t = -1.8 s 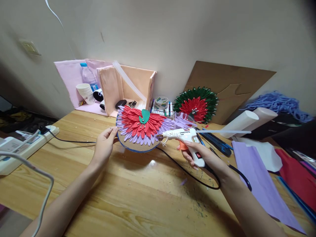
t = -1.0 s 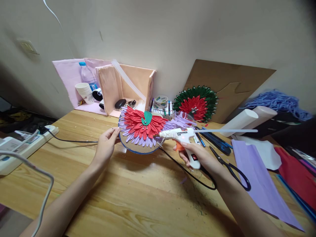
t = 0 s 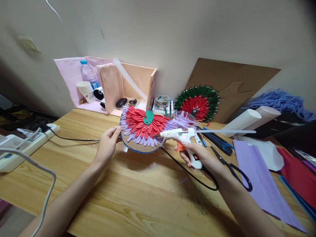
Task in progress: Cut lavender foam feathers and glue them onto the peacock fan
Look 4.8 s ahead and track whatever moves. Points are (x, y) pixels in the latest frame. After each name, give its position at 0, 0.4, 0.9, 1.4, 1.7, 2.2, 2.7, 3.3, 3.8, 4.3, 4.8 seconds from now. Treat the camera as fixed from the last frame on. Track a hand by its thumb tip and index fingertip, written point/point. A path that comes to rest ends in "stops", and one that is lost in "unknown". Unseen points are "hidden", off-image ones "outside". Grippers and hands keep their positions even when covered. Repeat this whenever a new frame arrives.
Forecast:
red and lavender peacock fan: (144, 130) (146, 130) (149, 132) (150, 134) (150, 134) (151, 136) (150, 136) (145, 130) (138, 124) (137, 123) (140, 121)
white hot glue gun: (185, 138) (186, 139) (184, 140) (181, 141) (181, 141) (177, 142) (177, 142) (205, 127) (187, 138) (171, 147) (164, 156)
left hand: (123, 127)/(127, 128) (125, 129)/(129, 130) (128, 131)/(132, 132) (129, 132)/(133, 133) (129, 132)/(133, 133) (131, 133)/(136, 134) (132, 133)/(136, 134) (122, 127)/(126, 128) (116, 123)/(119, 125) (116, 124)/(120, 125) (125, 131)/(127, 131)
right hand: (181, 142)/(175, 152) (183, 142)/(176, 152) (178, 144)/(181, 162) (176, 145)/(172, 156) (176, 146)/(171, 157) (173, 147)/(166, 158) (173, 146)/(168, 157) (203, 132)/(190, 134) (184, 142)/(180, 155) (168, 154)/(167, 164) (158, 165)/(154, 165)

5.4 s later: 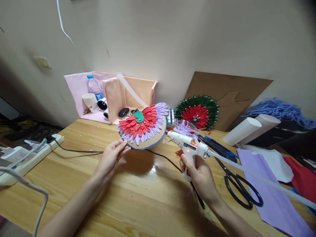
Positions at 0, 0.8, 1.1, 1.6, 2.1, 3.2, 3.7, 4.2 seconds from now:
red and lavender peacock fan: (144, 126) (147, 133) (148, 134) (147, 133) (147, 134) (141, 138) (143, 139) (144, 140)
white hot glue gun: (190, 147) (196, 141) (195, 140) (198, 139) (195, 140) stops
left hand: (130, 141)/(130, 141) (130, 140)/(131, 138) (130, 140)/(131, 138) (129, 140)/(130, 138) (129, 140)/(131, 138) (120, 134)/(121, 134) (122, 136)/(123, 135) (123, 136)/(124, 135)
right hand: (182, 155)/(178, 158) (193, 143)/(187, 151) (192, 142)/(186, 150) (195, 141)/(185, 146) (193, 141)/(185, 149) (193, 144)/(189, 153) (189, 144)/(189, 159) (191, 145)/(185, 155)

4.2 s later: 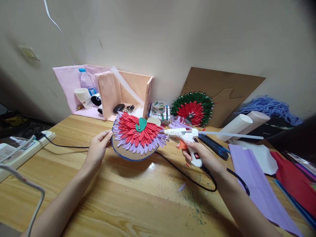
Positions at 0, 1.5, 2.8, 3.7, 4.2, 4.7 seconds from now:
red and lavender peacock fan: (138, 136) (140, 138) (142, 140) (143, 146) (145, 146) (133, 128)
white hot glue gun: (189, 137) (182, 140) (177, 143) (184, 138) (187, 138) (201, 133)
left hand: (116, 132)/(117, 131) (119, 134)/(121, 133) (122, 136)/(124, 135) (119, 135)/(122, 134) (127, 151)/(130, 131) (115, 134)/(117, 126)
right hand: (184, 140)/(178, 151) (178, 144)/(184, 163) (174, 147)/(168, 158) (172, 148)/(173, 146) (175, 145)/(176, 141) (195, 139)/(188, 144)

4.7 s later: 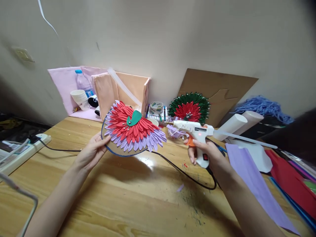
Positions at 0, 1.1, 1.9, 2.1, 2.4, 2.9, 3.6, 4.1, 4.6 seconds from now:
red and lavender peacock fan: (131, 130) (127, 127) (126, 126) (126, 126) (129, 129) (131, 131) (132, 133) (122, 164) (122, 168)
white hot glue gun: (197, 134) (191, 139) (185, 145) (195, 135) (193, 137) (187, 139) (200, 132) (190, 138) (173, 150)
left hand: (113, 136)/(115, 128) (112, 135)/(112, 127) (110, 134)/(111, 126) (111, 134)/(112, 127) (114, 136)/(114, 128) (116, 137)/(116, 130) (114, 135)/(116, 129) (111, 134)/(115, 135) (116, 138)/(119, 139)
right hand: (192, 139)/(186, 145) (185, 147)/(180, 154) (176, 155)/(184, 169) (183, 143)/(187, 156) (186, 144)/(180, 150) (180, 146)/(175, 154) (192, 137)/(188, 150) (183, 144)/(176, 150) (168, 158)/(164, 168)

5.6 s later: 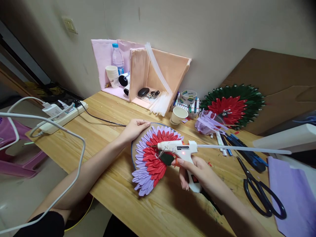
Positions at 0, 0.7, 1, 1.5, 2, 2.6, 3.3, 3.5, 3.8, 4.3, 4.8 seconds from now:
white hot glue gun: (184, 151) (188, 147) (187, 146) (188, 145) (187, 146) (188, 146) (189, 149) (190, 149) (190, 149) (189, 147) (187, 147)
right hand: (176, 158)/(170, 166) (179, 153)/(173, 162) (179, 152)/(172, 160) (180, 150)/(181, 166) (180, 152)/(174, 160) (180, 152)/(175, 161) (182, 157)/(179, 168) (183, 158)/(180, 168) (183, 157)/(181, 169) (182, 156)/(180, 167) (180, 155)/(176, 164)

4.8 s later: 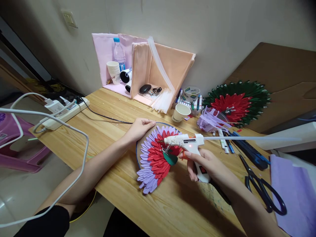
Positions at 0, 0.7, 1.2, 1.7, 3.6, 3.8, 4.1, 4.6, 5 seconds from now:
red and lavender peacock fan: (157, 155) (157, 154) (159, 154) (158, 152) (114, 186) (134, 175) (175, 166) (235, 154) (224, 156)
white hot glue gun: (191, 144) (188, 147) (182, 150) (183, 148) hidden (118, 104) stops
left hand: (159, 124)/(159, 126) (157, 122)/(159, 125) (157, 121)/(158, 124) (157, 121)/(157, 124) (132, 145)/(131, 148) (151, 136)/(149, 141) (198, 140)/(189, 141) (198, 120)/(196, 130) (207, 158)/(205, 154)
right hand: (183, 152)/(179, 160) (179, 157)/(183, 171) (174, 158)/(171, 165) (175, 157)/(173, 165) unknown

